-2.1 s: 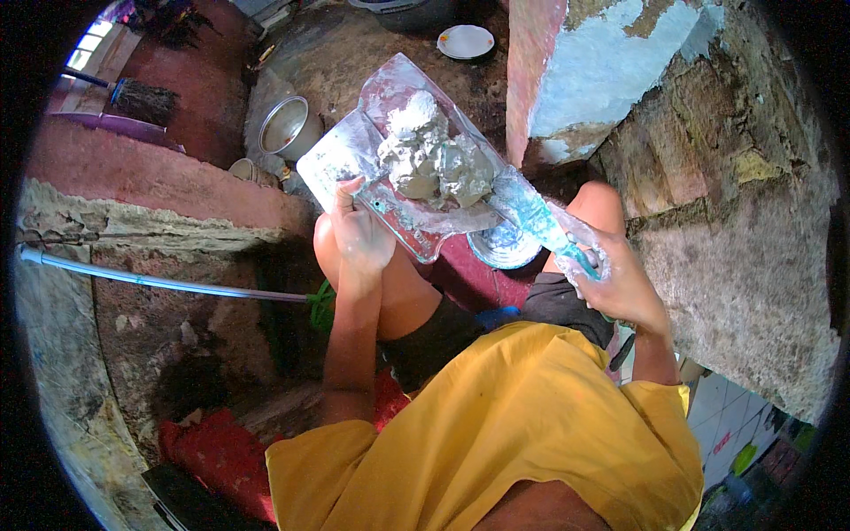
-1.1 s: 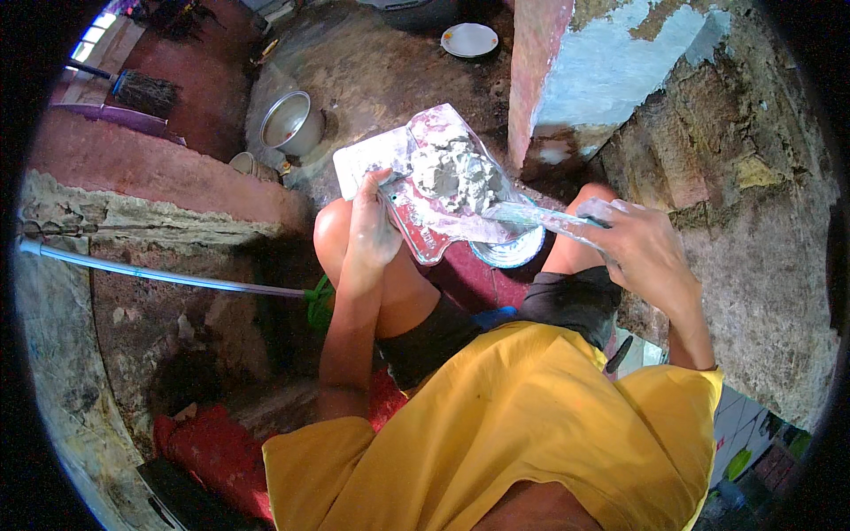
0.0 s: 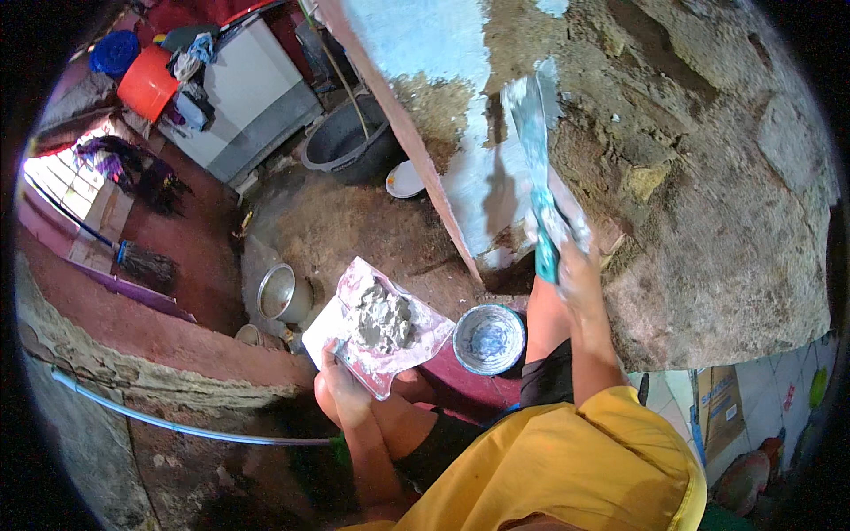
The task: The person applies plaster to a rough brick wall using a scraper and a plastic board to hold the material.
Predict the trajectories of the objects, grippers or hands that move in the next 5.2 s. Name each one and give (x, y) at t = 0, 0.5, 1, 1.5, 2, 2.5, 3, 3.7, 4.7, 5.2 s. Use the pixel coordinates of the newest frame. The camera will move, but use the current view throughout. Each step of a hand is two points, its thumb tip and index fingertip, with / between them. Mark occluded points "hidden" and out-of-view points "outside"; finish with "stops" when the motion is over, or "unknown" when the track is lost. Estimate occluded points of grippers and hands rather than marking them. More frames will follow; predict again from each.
plastic board with plaster: (375, 325) (374, 324) (359, 330) (356, 335) (357, 333) (361, 330) (362, 331) (366, 331) (374, 339) (368, 326)
teal-handled scraper: (539, 179) (528, 162) (496, 167) (468, 167) (444, 184) (507, 178) (485, 198) (489, 215) (461, 331) (523, 286)
left hand: (332, 336)/(352, 328) (329, 344)/(340, 333) (320, 353)/(328, 341) (316, 357)/(327, 340) (317, 353)/(329, 340) (322, 352)/(334, 339) (321, 351)/(334, 338) (320, 352)/(332, 338) (328, 342)/(343, 333) (324, 341)/(332, 322)
right hand: (545, 220)/(541, 173) (523, 188)/(533, 142) (489, 206)/(499, 165) (458, 197)/(473, 156) (430, 206)/(449, 165) (503, 191)/(508, 157) (494, 215)/(495, 169) (493, 243)/(487, 195) (491, 341)/(464, 328) (536, 313)/(525, 295)

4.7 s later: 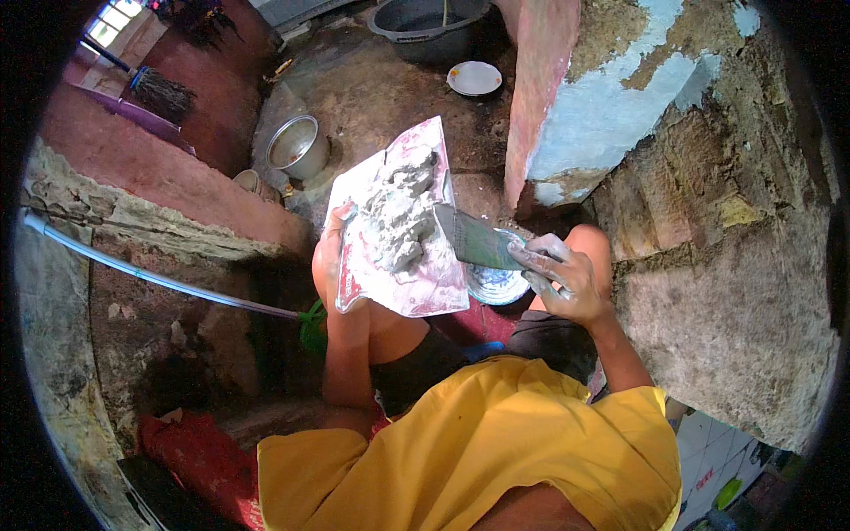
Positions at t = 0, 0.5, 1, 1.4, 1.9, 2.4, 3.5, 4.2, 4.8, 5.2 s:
plastic board with plaster: (396, 220) (398, 203) (432, 196) (434, 199) (451, 229) (457, 235) (422, 209) stops
teal-handled scraper: (505, 250) (574, 232) (579, 292) (561, 301) (563, 295) (584, 267) (650, 82) (628, 66) (619, 42) (636, 104)
left hand: (343, 207)/(363, 202) (342, 204)/(358, 186) (373, 222)/(384, 194) (379, 209)/(401, 193) (395, 227)/(415, 206) (399, 223)/(418, 207) (369, 216)/(387, 195) (363, 214)/(381, 199) (371, 214)/(387, 196) (367, 213)/(379, 200)
right hand: (528, 274)/(513, 249) (575, 265)/(572, 242) (599, 319)/(589, 274) (578, 329)/(567, 284) (579, 319)/(566, 283) (605, 299)/(591, 256) (624, 100)/(663, 79) (612, 62)/(645, 53) (608, 35)/(631, 29) (660, 109)/(657, 72)

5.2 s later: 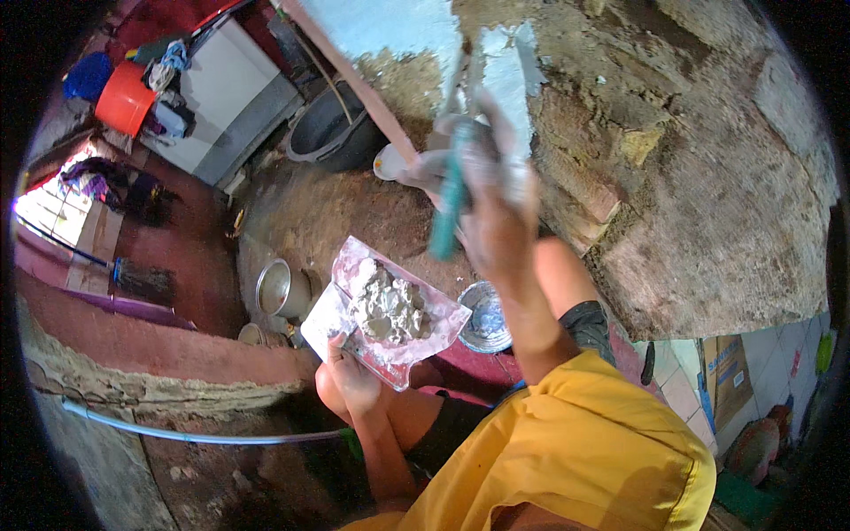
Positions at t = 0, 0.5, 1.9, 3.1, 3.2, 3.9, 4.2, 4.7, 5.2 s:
plastic board with plaster: (382, 309) (381, 328) (372, 328) (396, 330) (397, 329) (388, 315) (380, 317) stops
teal-handled scraper: (456, 149) (484, 280) (505, 308) (498, 317) (499, 317) (505, 228) (523, 150) (493, 125) (482, 112)
left hand: (339, 335)/(347, 319) (327, 327)/(356, 324) (319, 337)/(334, 324) (349, 342)/(362, 323) (350, 341)/(363, 323) (345, 332)/(354, 316) (334, 334)/(353, 329) stops
right hand: (467, 142)/(466, 99) (490, 290)/(465, 264) (508, 312)/(490, 299) (521, 322)/(497, 305) (524, 321)/(498, 302) (522, 251)/(501, 236) (528, 172)/(518, 146) (491, 139)/(497, 117) (474, 129)/(490, 104)

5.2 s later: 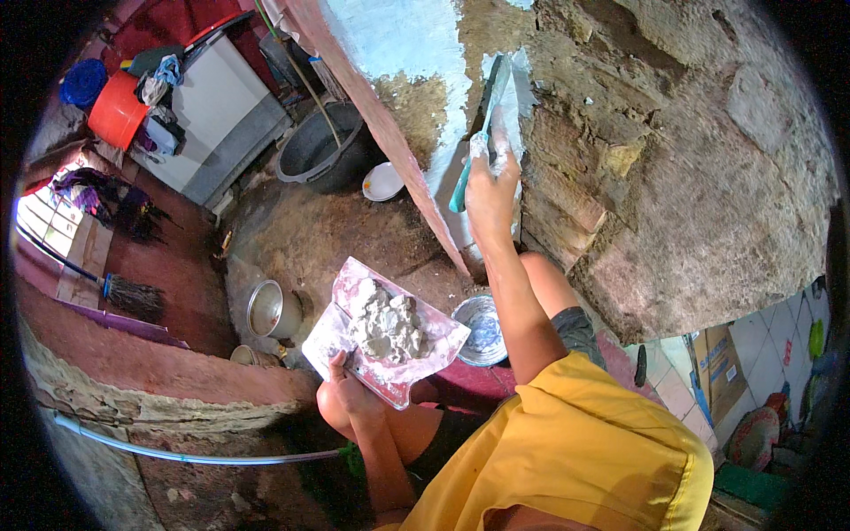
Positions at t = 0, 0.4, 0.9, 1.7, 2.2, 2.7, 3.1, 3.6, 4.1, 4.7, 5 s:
teal-handled scraper: (481, 133) (473, 132) (454, 151) (481, 147) (500, 138) (485, 159) (478, 129) (521, 151) (455, 307) (489, 308) (479, 297)
left hand: (338, 353)/(349, 334) (335, 351)/(351, 341) (335, 352)/(355, 346) (338, 353)/(355, 344) (338, 351)/(362, 346) (337, 351)/(359, 341) (339, 352)/(362, 342) (336, 353)/(356, 348) (332, 345)/(359, 345) (329, 347)/(346, 338) (333, 348)/(345, 342)
right hand: (474, 149)/(487, 126) (467, 146)/(487, 115) (446, 165)/(467, 131) (476, 162)/(483, 130) (494, 153)/(503, 115) (482, 168)/(489, 128) (473, 145)/(483, 106) (530, 154)/(514, 127) (473, 312)/(445, 301) (513, 305)/(484, 305) (495, 307)/(468, 300)

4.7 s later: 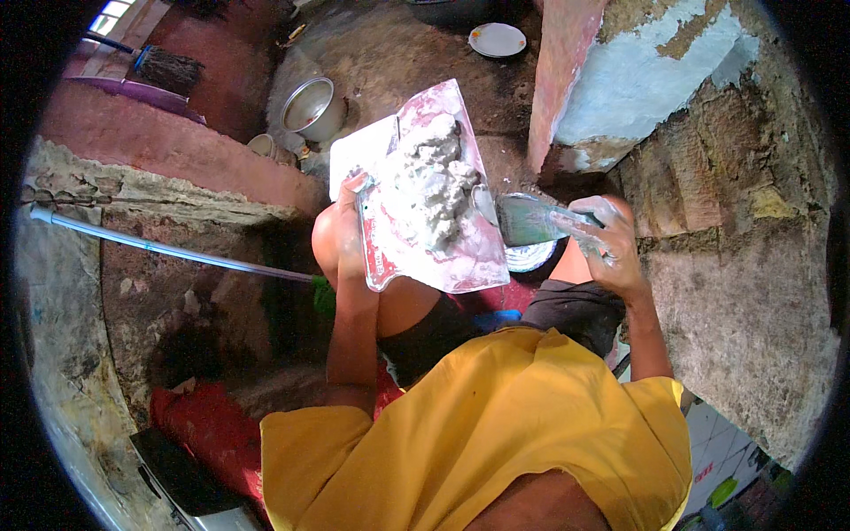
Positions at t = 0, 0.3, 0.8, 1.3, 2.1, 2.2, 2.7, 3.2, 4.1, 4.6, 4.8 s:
plastic board with plaster: (421, 192) (423, 186) (402, 168) (437, 193) (408, 180) stops
teal-handled scraper: (558, 223) (559, 206) (607, 200) (543, 232) (685, 103) (683, 91) (682, 74) (684, 73) (677, 41) (676, 62) (677, 53)
left hand: (359, 167)/(384, 164) (362, 170)/(378, 169) (341, 172)/(362, 161) (376, 159)/(409, 175) (344, 179)/(368, 179) (342, 181)/(366, 181) (343, 179)/(364, 177) (347, 178)/(366, 177) (351, 175)/(373, 166) stops
right hand: (582, 237)/(557, 217) (567, 227)/(548, 201) (610, 228)/(607, 192) (567, 245)/(545, 220) (671, 113)/(702, 93) (674, 96)/(704, 82) (682, 70)/(704, 63) (687, 67)/(704, 59) (674, 29)/(696, 27) (675, 53)/(689, 41) (672, 43)/(693, 37)

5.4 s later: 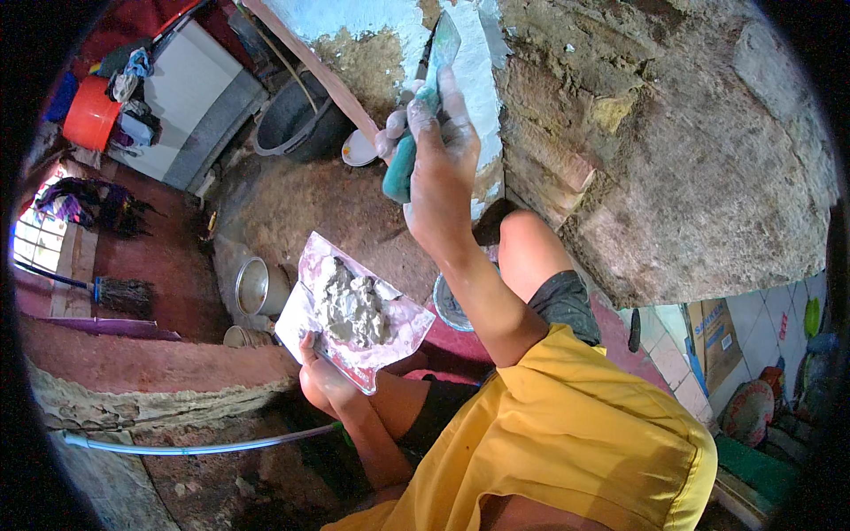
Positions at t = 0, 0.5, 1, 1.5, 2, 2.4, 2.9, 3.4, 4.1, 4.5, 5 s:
plastic board with plaster: (349, 311) (355, 316) (344, 313) (344, 303) (357, 302) (384, 316) (383, 320) (376, 307) (364, 309) stops
teal-handled scraper: (425, 104) (451, 240) (437, 278) (491, 289) (485, 296) (477, 277) (468, 285) (482, 258) (519, 85) (501, 67) (533, 65)
left hand: (306, 331)/(317, 316) (303, 337)/(318, 330) (303, 326)/(321, 316) (305, 331)/(311, 311) (321, 337)/(328, 312) (334, 331)/(347, 310) (337, 326)/(353, 308) (329, 321)/(346, 300) (318, 324)/(337, 314) (316, 327)/(341, 321) (317, 332)/(330, 329)
right hand: (414, 107)/(432, 69) (481, 273)/(454, 233) (454, 285)/(427, 278) (512, 293)/(482, 262) (500, 300)/(473, 277) (503, 280)/(476, 262) (510, 284)/(464, 284) (507, 268)/(476, 241) (524, 106)/(523, 74) (509, 83)/(517, 48) (542, 85)/(545, 50)

